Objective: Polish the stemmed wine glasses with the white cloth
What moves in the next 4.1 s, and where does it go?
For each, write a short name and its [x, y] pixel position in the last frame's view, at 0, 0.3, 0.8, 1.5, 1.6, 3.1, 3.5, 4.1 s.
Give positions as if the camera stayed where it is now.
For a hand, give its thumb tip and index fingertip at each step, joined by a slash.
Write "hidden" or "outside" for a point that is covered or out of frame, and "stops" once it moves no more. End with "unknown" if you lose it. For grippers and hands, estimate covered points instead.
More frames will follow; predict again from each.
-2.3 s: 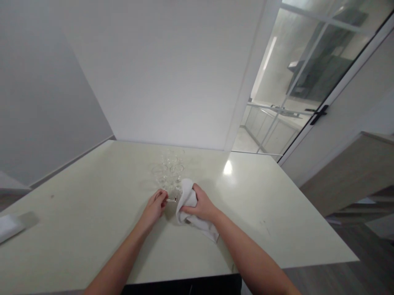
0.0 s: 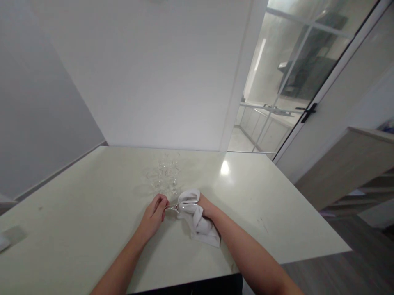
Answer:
white cloth: [198, 218] [198, 218] [198, 219] [198, 219] [198, 219] [190, 206] [184, 210] [182, 225]
clear stemmed wine glass: [182, 208] [182, 208] [182, 207] [181, 207] [182, 207] [185, 199] [177, 204] [173, 205]
left hand: [168, 199]/[167, 206] [168, 199]/[167, 206] [168, 200]/[167, 206] [176, 206]/[169, 206] [176, 206]/[169, 206] [184, 224]/[177, 216] [168, 216]/[166, 205] [169, 212]/[170, 194]
right hand: [183, 209]/[183, 207] [184, 208]/[182, 207] [184, 208]/[183, 209] [183, 209]/[185, 209] [184, 208]/[184, 208] [187, 197]/[186, 191] [178, 214]/[175, 209] [172, 228]/[166, 218]

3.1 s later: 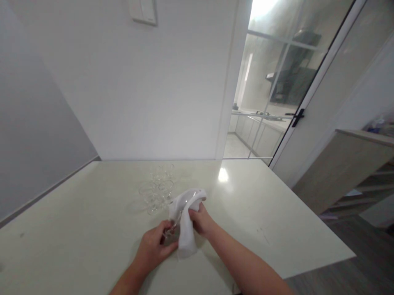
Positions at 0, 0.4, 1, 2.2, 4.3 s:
white cloth: [187, 220] [181, 226] [179, 242] [185, 250] [183, 245]
clear stemmed wine glass: [181, 213] [173, 219] [168, 221] [165, 222] [162, 219]
left hand: [181, 240]/[173, 232] [163, 233]/[160, 221] [164, 229]/[165, 209] [163, 226]/[165, 208] [168, 225]/[157, 202]
right hand: [183, 210]/[182, 204] [174, 230]/[171, 225] [167, 247]/[161, 235] [169, 246]/[163, 236] [174, 220]/[172, 217]

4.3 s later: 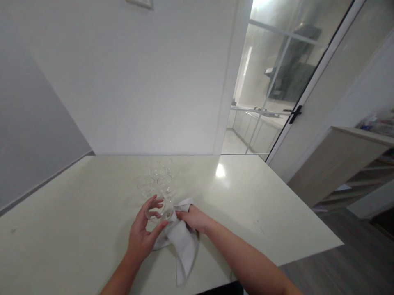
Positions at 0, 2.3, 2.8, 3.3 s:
white cloth: [182, 238] [185, 248] [189, 250] hidden
clear stemmed wine glass: [161, 214] [186, 195] [219, 174] [221, 178]
left hand: [167, 219]/[155, 197] [194, 191]/[185, 173] [224, 171]/[218, 161] [221, 181]/[214, 163]
right hand: [173, 215]/[170, 211] [170, 222]/[169, 220] [172, 228]/[167, 226] unknown

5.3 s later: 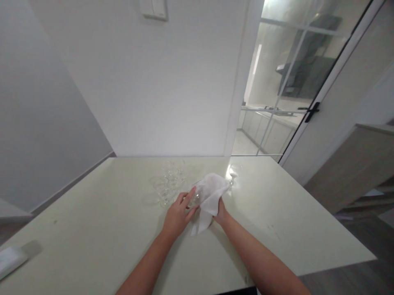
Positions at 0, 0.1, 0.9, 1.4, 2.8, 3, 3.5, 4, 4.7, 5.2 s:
white cloth: hidden [203, 206] [201, 214] [203, 212] [207, 208] [207, 209] [207, 219] [205, 220] stops
clear stemmed wine glass: [195, 199] [196, 205] [193, 206] [195, 203] [197, 197] [198, 194] [199, 206] stops
left hand: [196, 207]/[195, 189] [195, 211]/[199, 193] [188, 202]/[190, 204] [190, 200]/[190, 204] [189, 199]/[186, 202] [189, 196]/[187, 201] [191, 200]/[186, 204] stops

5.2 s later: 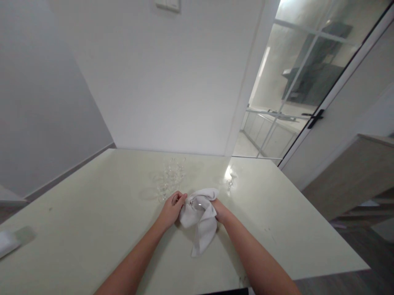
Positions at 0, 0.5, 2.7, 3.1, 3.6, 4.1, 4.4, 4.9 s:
white cloth: [200, 219] [204, 222] hidden [196, 226] [198, 227] [196, 222] [198, 224] [198, 215]
clear stemmed wine glass: [195, 203] [194, 207] hidden [192, 198] [190, 201] [190, 199] [191, 202] [189, 198]
left hand: [187, 195]/[183, 204] [183, 195]/[180, 201] [192, 196]/[191, 200] [188, 197]/[188, 190] [186, 202]/[191, 188] [190, 202]/[189, 190] [187, 206]/[194, 193] [188, 198]/[187, 186]

